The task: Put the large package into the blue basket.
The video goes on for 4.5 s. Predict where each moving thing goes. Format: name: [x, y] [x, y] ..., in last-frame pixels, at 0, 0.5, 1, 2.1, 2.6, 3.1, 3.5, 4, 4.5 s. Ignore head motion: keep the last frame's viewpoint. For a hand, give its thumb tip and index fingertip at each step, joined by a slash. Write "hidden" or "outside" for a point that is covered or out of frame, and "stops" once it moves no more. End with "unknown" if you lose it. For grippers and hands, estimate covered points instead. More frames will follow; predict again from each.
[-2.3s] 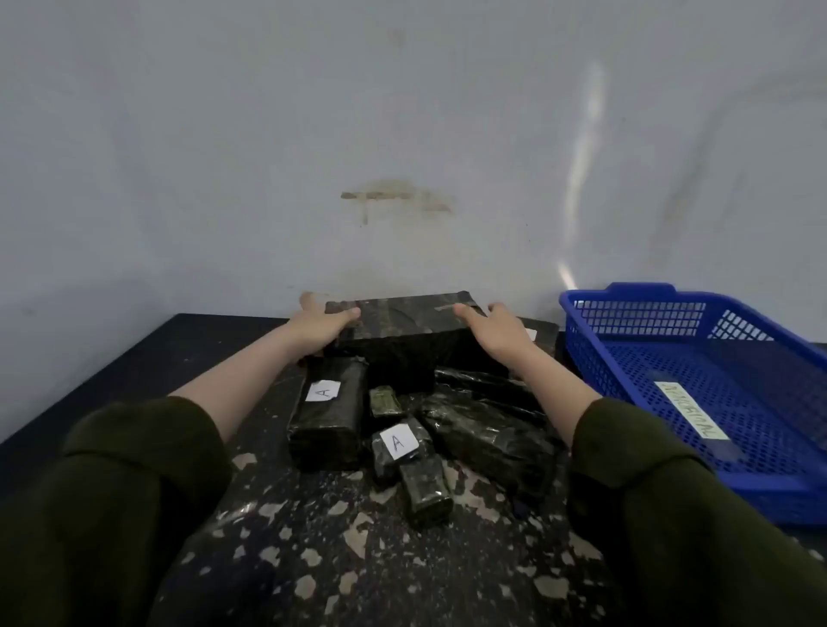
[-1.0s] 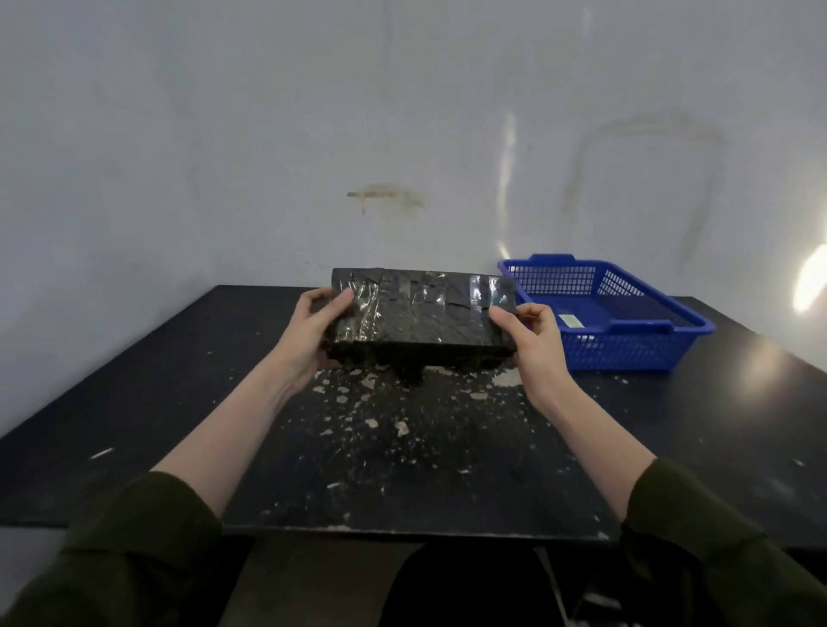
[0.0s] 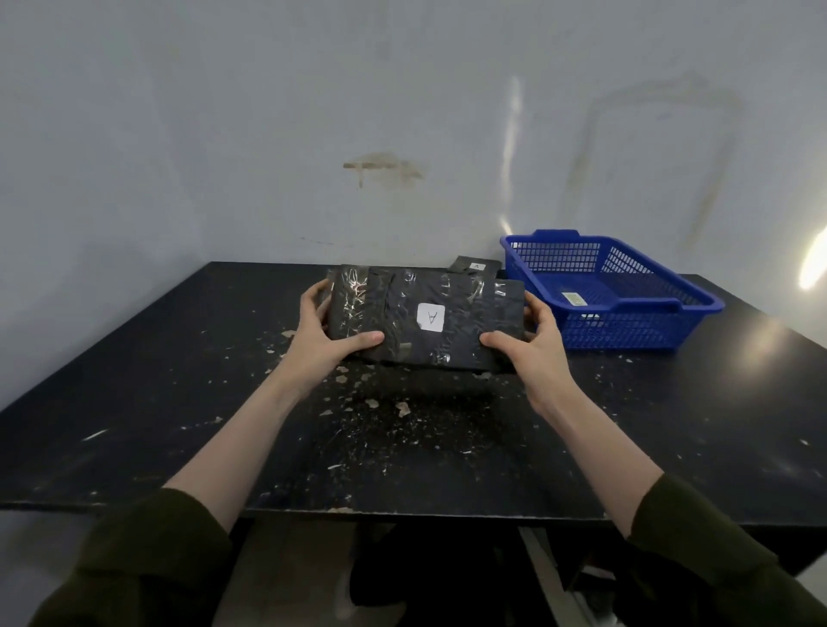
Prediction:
large black wrapped package: [426, 318] [405, 306] [424, 303] [441, 326] [436, 338] [438, 335] [438, 330] [437, 330] [438, 343]
left hand: [386, 336]/[335, 282] [360, 307]/[327, 276] [423, 247]/[406, 229] [399, 327]/[386, 316] [419, 329]/[361, 308] [417, 378]/[420, 323] [416, 367]/[415, 318] [397, 360]/[410, 322] [408, 322]/[379, 258]
right hand: [477, 334]/[518, 290] [460, 307]/[485, 288] [439, 296]/[475, 238] [470, 334]/[509, 281] [452, 341]/[520, 290] [456, 333]/[524, 287] [458, 375]/[458, 318] [469, 376]/[461, 321] [471, 388]/[463, 342]

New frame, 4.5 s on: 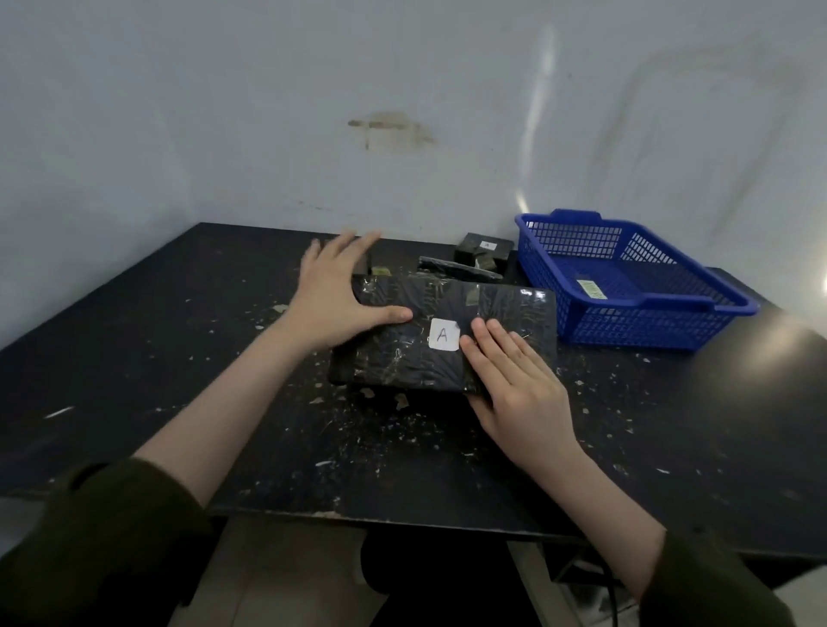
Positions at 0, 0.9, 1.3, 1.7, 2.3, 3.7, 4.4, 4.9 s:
large black wrapped package: [445, 334] [448, 335] [441, 336] [440, 335] [441, 353] [427, 349] [434, 353] [434, 351]
left hand: [413, 309]/[383, 234] [416, 386]/[404, 304] [414, 368]/[426, 313] [408, 365]/[420, 313] [435, 358]/[416, 270] [426, 330]/[406, 295] [428, 336]/[407, 293] [422, 357]/[367, 289]
right hand: [477, 384]/[472, 334] [474, 378]/[477, 314] [457, 386]/[461, 309] [462, 379]/[463, 313] [477, 393]/[463, 326] [453, 364]/[469, 288] [449, 306]/[482, 295] [453, 367]/[482, 293]

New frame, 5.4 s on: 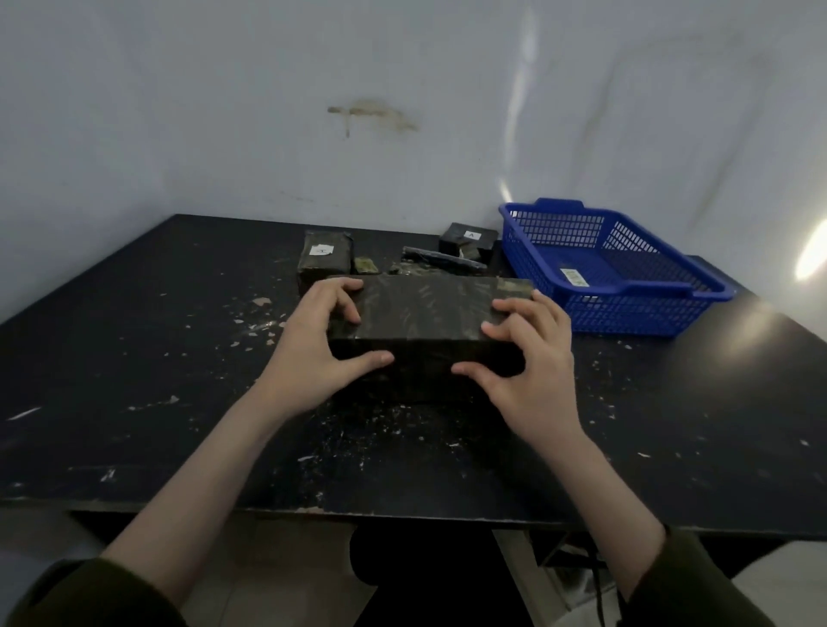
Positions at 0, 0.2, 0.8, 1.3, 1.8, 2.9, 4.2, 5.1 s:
large black wrapped package: [429, 330] [429, 332] [421, 335] [420, 333] [425, 333] [456, 283] [427, 289] [401, 298]
left hand: [394, 352]/[363, 319] [409, 303]/[369, 250] [413, 315]/[374, 283] [394, 384]/[422, 309] [428, 383]/[419, 291] [428, 350]/[406, 239] [445, 284]/[404, 221] [329, 285]/[336, 265]
right hand: [455, 366]/[483, 332] [459, 373]/[485, 358] [437, 322]/[476, 263] [443, 320]/[473, 270] [456, 379]/[449, 312] [503, 261]/[498, 231] [444, 311]/[469, 230] [436, 362]/[444, 225]

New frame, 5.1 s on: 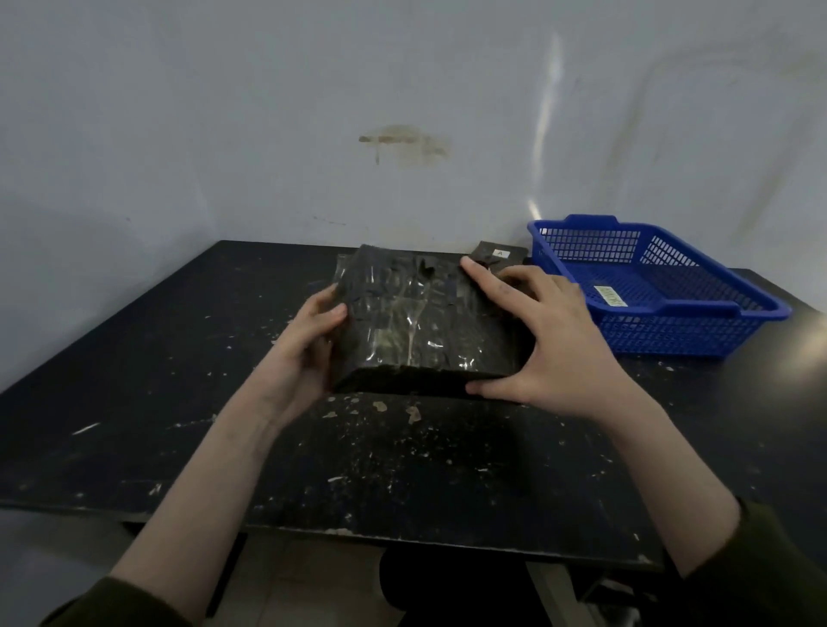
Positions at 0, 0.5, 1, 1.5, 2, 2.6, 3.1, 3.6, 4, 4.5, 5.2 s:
large black wrapped package: [426, 323] [421, 343] [428, 341] [433, 337] [441, 327] [482, 300] [465, 300] [451, 317] [416, 309] [445, 322] [430, 355]
left hand: [357, 314]/[364, 291] [410, 327]/[355, 293] [411, 326]/[352, 290] [428, 323]/[333, 276] [426, 315]/[336, 270] [423, 281]/[451, 307] [468, 292]/[433, 260] [455, 306]/[419, 268] [318, 312]/[355, 291] [336, 295]/[355, 291] [404, 346]/[343, 303]
right hand: [462, 387]/[469, 251] [416, 397]/[423, 284] [461, 339]/[495, 293] [449, 322]/[494, 294] [533, 310]/[512, 319] [504, 298]/[521, 231] [482, 300]/[503, 242] [491, 300]/[487, 250] [476, 303]/[522, 253] [509, 317]/[505, 302] [461, 369]/[499, 311]

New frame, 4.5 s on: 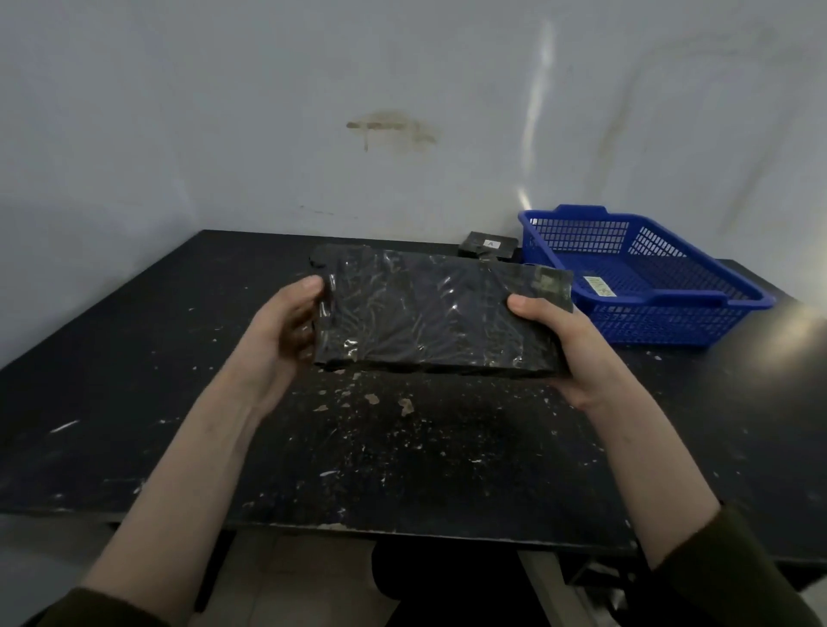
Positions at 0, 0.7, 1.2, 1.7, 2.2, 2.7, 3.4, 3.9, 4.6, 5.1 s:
large black wrapped package: [439, 313] [424, 346] [434, 332] [436, 324] [436, 343] [456, 322] [625, 201] [611, 218] [591, 240] [587, 243]
left hand: [327, 285]/[346, 282] [397, 338]/[333, 294] [327, 283]/[362, 299] [402, 348]/[343, 303] [418, 338]/[341, 312] [433, 318]/[353, 282] [569, 252]/[602, 153] [593, 235]/[601, 189] [573, 245]/[576, 209] [560, 252]/[572, 211]
right hand: [504, 307]/[499, 292] [456, 360]/[493, 302] [476, 386]/[529, 287] [484, 338]/[545, 256] [440, 348]/[549, 286] [469, 332]/[586, 271] [635, 254]/[677, 149] [641, 251]/[643, 185] [618, 255]/[615, 213] [623, 251]/[628, 215]

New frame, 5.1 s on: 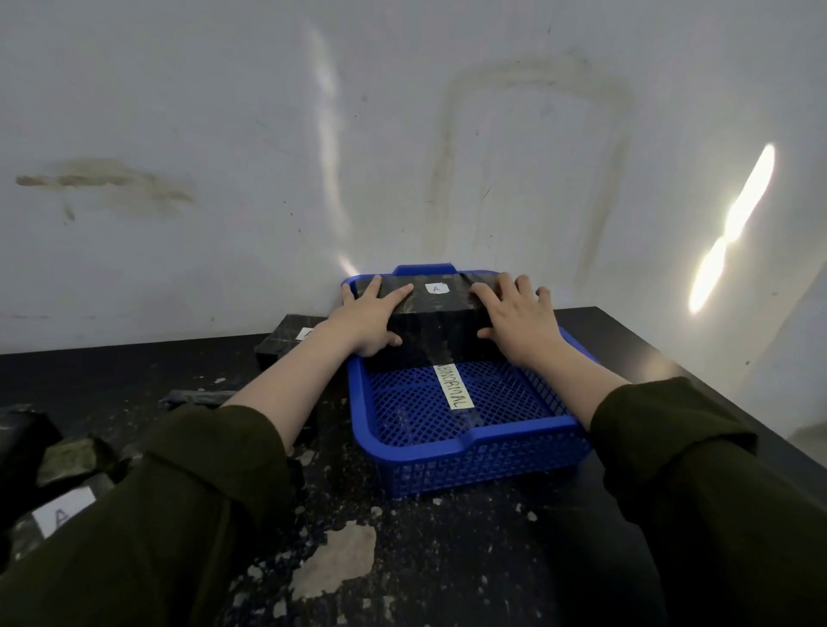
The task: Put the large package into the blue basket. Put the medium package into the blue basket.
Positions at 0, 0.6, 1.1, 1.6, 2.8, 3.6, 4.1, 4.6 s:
medium black wrapped package: [21, 452] [21, 452] [21, 452] outside [163, 482] [197, 495] [201, 485] [185, 488]
left hand: [400, 337]/[409, 280] [417, 312]/[365, 288] [192, 345]/[177, 305] outside [28, 506]/[109, 491] [104, 551]/[119, 519] [77, 542]/[143, 492] [82, 592]/[114, 523]
right hand: [478, 327]/[477, 279] [466, 355]/[477, 277] [304, 319]/[311, 247] outside/[6, 427] [94, 563]/[189, 449] [113, 568]/[228, 464] [119, 572]/[234, 463] [106, 611]/[217, 472]

